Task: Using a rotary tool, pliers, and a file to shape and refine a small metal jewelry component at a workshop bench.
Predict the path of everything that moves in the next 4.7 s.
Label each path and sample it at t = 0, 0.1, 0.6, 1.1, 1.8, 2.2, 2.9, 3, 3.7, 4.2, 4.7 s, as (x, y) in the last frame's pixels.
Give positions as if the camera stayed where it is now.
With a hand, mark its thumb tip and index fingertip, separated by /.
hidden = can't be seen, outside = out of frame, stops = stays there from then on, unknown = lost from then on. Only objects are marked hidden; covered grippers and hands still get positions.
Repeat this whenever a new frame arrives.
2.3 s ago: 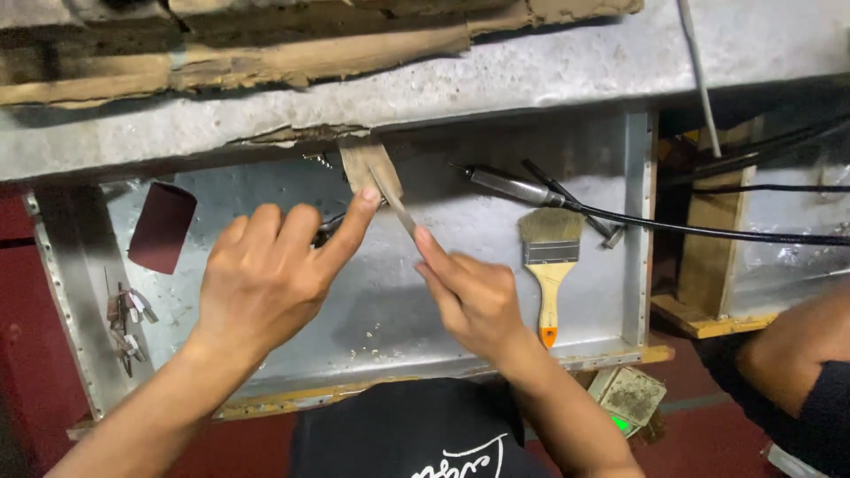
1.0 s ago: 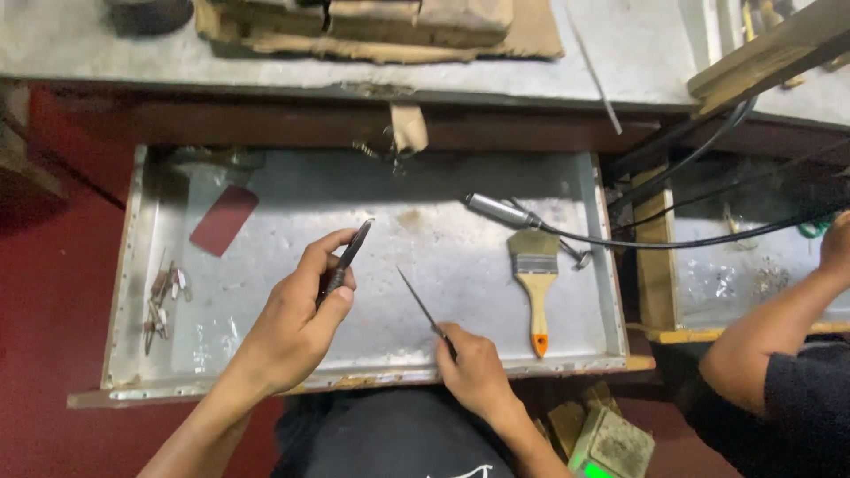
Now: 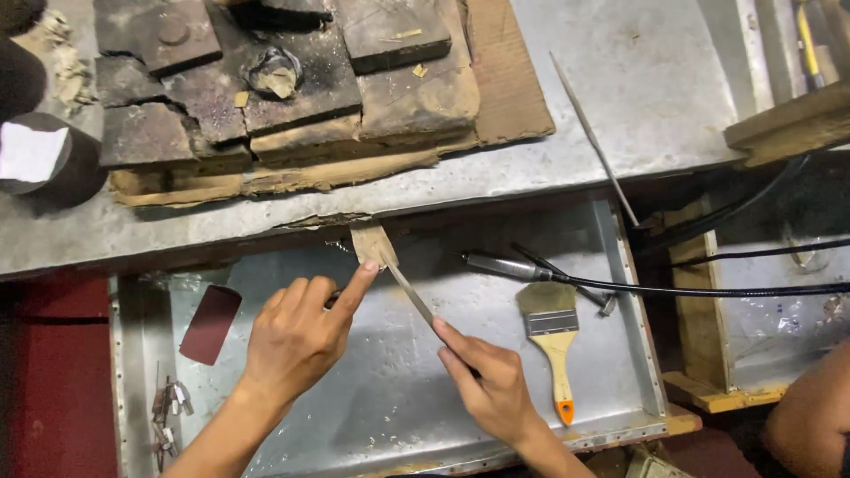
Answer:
tapered metal hand file: (416, 300) (423, 308) (396, 285) (427, 307) (425, 307) (422, 301) (400, 285) (425, 304) (398, 283) (451, 330) (491, 313)
dark-handled pliers: (332, 299) (336, 298) (342, 301) (346, 297) (347, 297) (346, 298) (348, 298) (346, 299) (346, 301) (385, 407) (380, 407)
tiny metal jewelry piece: (382, 266) (387, 266) (391, 269) (395, 272) (395, 274) (395, 274) (396, 274) (397, 274) (425, 333) (446, 378) (444, 376)
left hand: (329, 290)/(369, 265) (320, 295)/(373, 265) (335, 296)/(377, 272) (329, 293)/(382, 266) (333, 291)/(382, 266) (330, 291)/(382, 266) (339, 291)/(382, 268) (334, 292)/(382, 267) (340, 294)/(382, 270) (390, 420)/(424, 374) (386, 420)/(419, 371)
right hand: (443, 354)/(437, 322) (448, 360)/(442, 330) (432, 332)/(420, 306) (451, 352)/(448, 324) (451, 348)/(448, 322) (452, 347)/(447, 320) (435, 333)/(428, 305) (451, 349)/(449, 321) (435, 332)/(427, 303) (445, 383)/(433, 368) (446, 383)/(445, 371)

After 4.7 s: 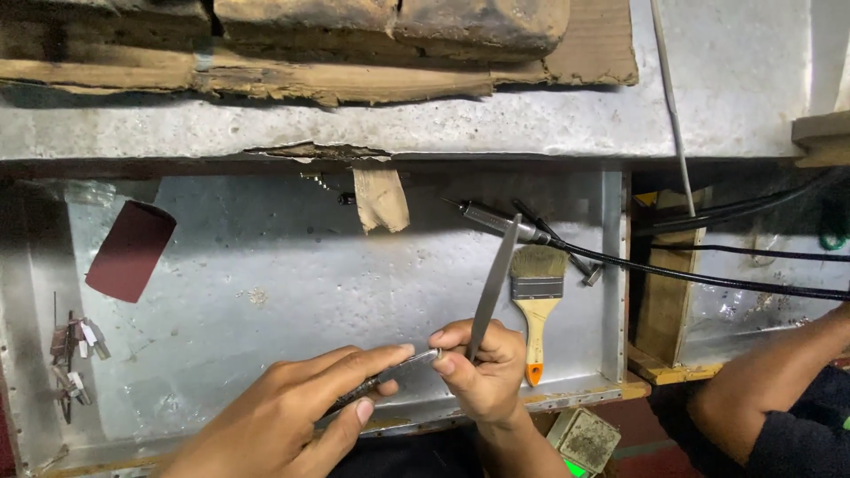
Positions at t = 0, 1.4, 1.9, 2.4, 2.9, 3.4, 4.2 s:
tapered metal hand file: (494, 283) (414, 272) (419, 295) (416, 257) (422, 289) (416, 262) (422, 281)
dark-handled pliers: (365, 388) (355, 272) hidden hidden hidden hidden hidden
tiny metal jewelry piece: (438, 352) (392, 235) stops
left hand: (373, 404)/(413, 346) (355, 296)/(378, 233) (347, 296)/(379, 230) stops
right hand: (436, 357)/(434, 341) (424, 342)/(430, 297) (421, 354)/(430, 311) (408, 324)/(425, 280) (419, 349)/(433, 308) (413, 327)/(427, 284) (421, 340)/(432, 300)

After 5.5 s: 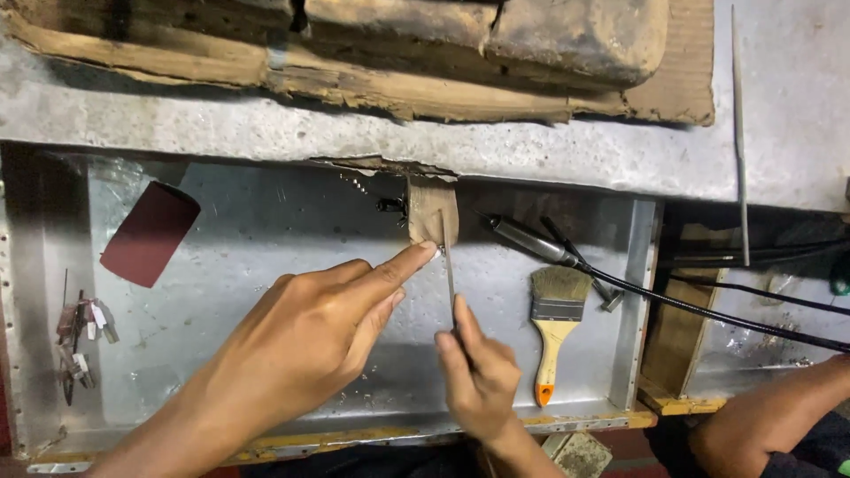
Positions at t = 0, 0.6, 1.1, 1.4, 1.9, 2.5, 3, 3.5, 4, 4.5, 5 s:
tapered metal hand file: (450, 276) (446, 266) (517, 316) (532, 311) (531, 307) (468, 271) (445, 263) (460, 294) (448, 267) (446, 258) (461, 285)
dark-handled pliers: hidden hidden (431, 387) (440, 392) (439, 388) (362, 275) (367, 270) stops
tiny metal jewelry piece: (441, 248) (439, 250) (470, 363) (474, 374) (473, 367) (430, 241) (435, 244) (440, 246) stops
left hand: (387, 310)/(427, 247) (393, 305)/(427, 245) (384, 446)/(451, 350) (377, 439)/(454, 363) (384, 430)/(458, 358) (361, 286)/(412, 242) (354, 252)/(428, 234) (347, 255)/(429, 236) stops
right hand: (442, 343)/(458, 305) (441, 324)/(457, 283) (473, 368)/(468, 354) (481, 378)/(473, 363) (478, 372)/(469, 356) (482, 341)/(497, 308) (465, 329)/(473, 299) (476, 357)/(488, 322) (469, 325)/(477, 301) (466, 320)/(478, 290) (476, 345)/(491, 318)

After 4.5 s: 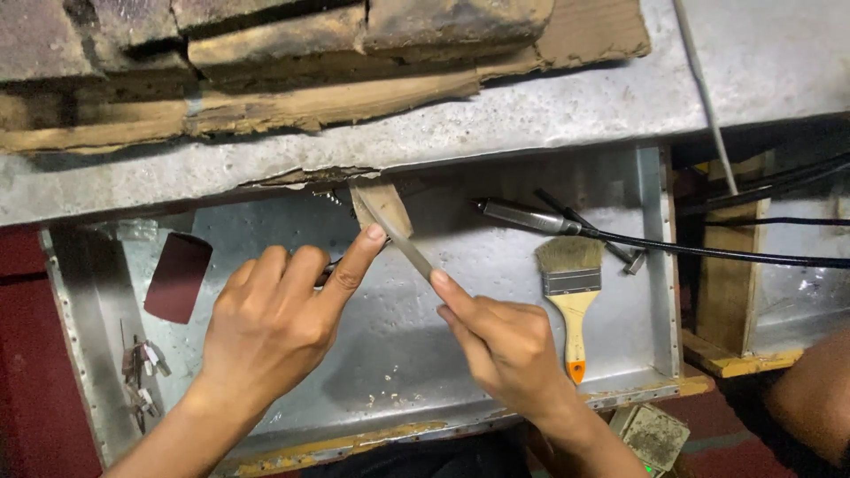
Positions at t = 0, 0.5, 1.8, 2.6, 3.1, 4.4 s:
tapered metal hand file: (409, 251) (433, 275) (415, 258) (434, 272) (439, 265) (429, 254)
dark-handled pliers: (325, 274) (325, 274) (323, 274) (322, 276) (345, 295) (347, 298)
left hand: (307, 265)/(374, 229) (303, 264)/(374, 228) (300, 263)/(373, 229) (295, 264)/(373, 228) (367, 306)/(368, 235) (356, 307)/(380, 234)
right hand: (446, 308)/(441, 277) (462, 331)/(462, 302) (451, 312)/(444, 283) (466, 323)/(462, 295) (465, 321)/(470, 298) (438, 328)/(445, 283)

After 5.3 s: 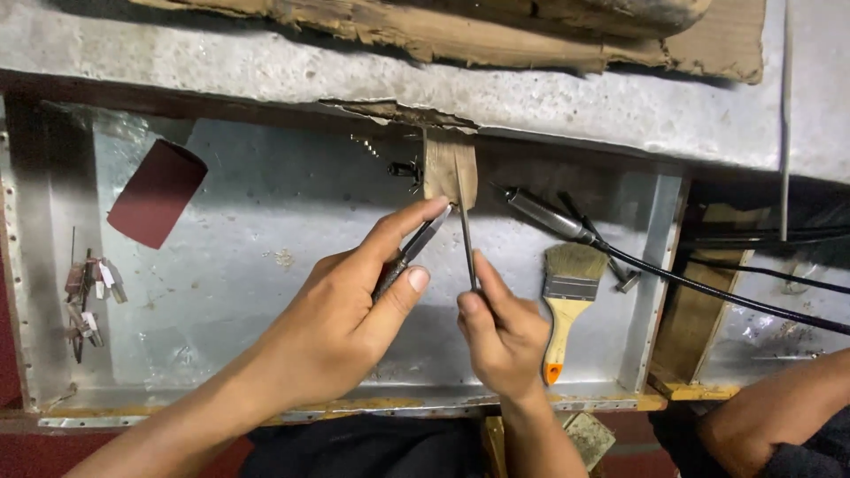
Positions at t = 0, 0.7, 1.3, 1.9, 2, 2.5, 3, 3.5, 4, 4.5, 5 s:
tapered metal hand file: (466, 232) (451, 260) (528, 286) (529, 286) (527, 289) (531, 284) (504, 232) (463, 262) (467, 264) (472, 217) (478, 241)
dark-handled pliers: (401, 262) (408, 267) (421, 380) (418, 388) (419, 388) (417, 391) (420, 313) (420, 280) (419, 273) stops
tiny metal jewelry piece: (453, 204) (451, 206) (483, 324) (486, 341) (485, 341) (487, 347) (470, 256) (459, 217) (462, 213) stops
left hand: (421, 273)/(446, 201) (424, 278)/(441, 204) (434, 403)/(475, 316) (417, 413)/(474, 335) (417, 411)/(472, 334) (413, 419)/(474, 342) (439, 328)/(459, 257) (432, 295)/(446, 219) (428, 287)/(447, 215) stops
right hand: (468, 298)/(481, 259) (441, 323)/(460, 282) (484, 331)/(493, 310) (486, 346)/(484, 327) (486, 346)/(485, 328) (492, 348)/(483, 335) (496, 312)/(494, 266) (461, 332)/(474, 292) (461, 331)/(477, 293) (468, 293)/(484, 253) (478, 307)/(490, 269)

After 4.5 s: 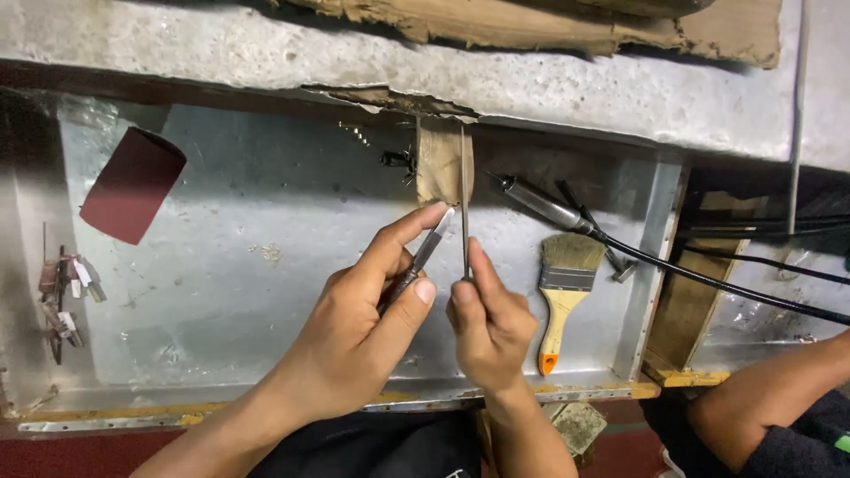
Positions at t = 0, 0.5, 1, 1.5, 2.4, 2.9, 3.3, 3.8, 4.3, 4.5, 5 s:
tapered metal hand file: (465, 210) (472, 235) (467, 257) (465, 213) (461, 236) (540, 243) (557, 236) (476, 242) (444, 248) (443, 238) (426, 211)
dark-handled pliers: (412, 271) (414, 271) (418, 271) (417, 276) (405, 273) (395, 366) (403, 370) (354, 241) (344, 227) (352, 228) (352, 228)
tiny metal jewelry piece: (454, 206) (457, 205) (458, 210) (456, 208) (452, 207) (470, 314) (477, 316) (439, 204) (422, 202) (427, 204) hidden
left hand: (423, 285)/(438, 209) (426, 285)/(439, 210) (428, 290)/(440, 209) (429, 292)/(443, 212) (421, 289)/(439, 205) (395, 397)/(462, 312) (402, 399)/(464, 313) (367, 242)/(428, 200) (336, 212)/(414, 191) (322, 214)/(418, 190) (331, 213)/(414, 186)
right hand: (462, 289)/(478, 247) (473, 304)/(485, 264) (467, 327)/(479, 285) (449, 293)/(469, 255) (453, 304)/(471, 263) (480, 320)/(474, 301) (483, 317)/(481, 303) (488, 309)/(502, 267) (472, 328)/(476, 286) (469, 313)/(471, 272) (459, 290)/(460, 251)

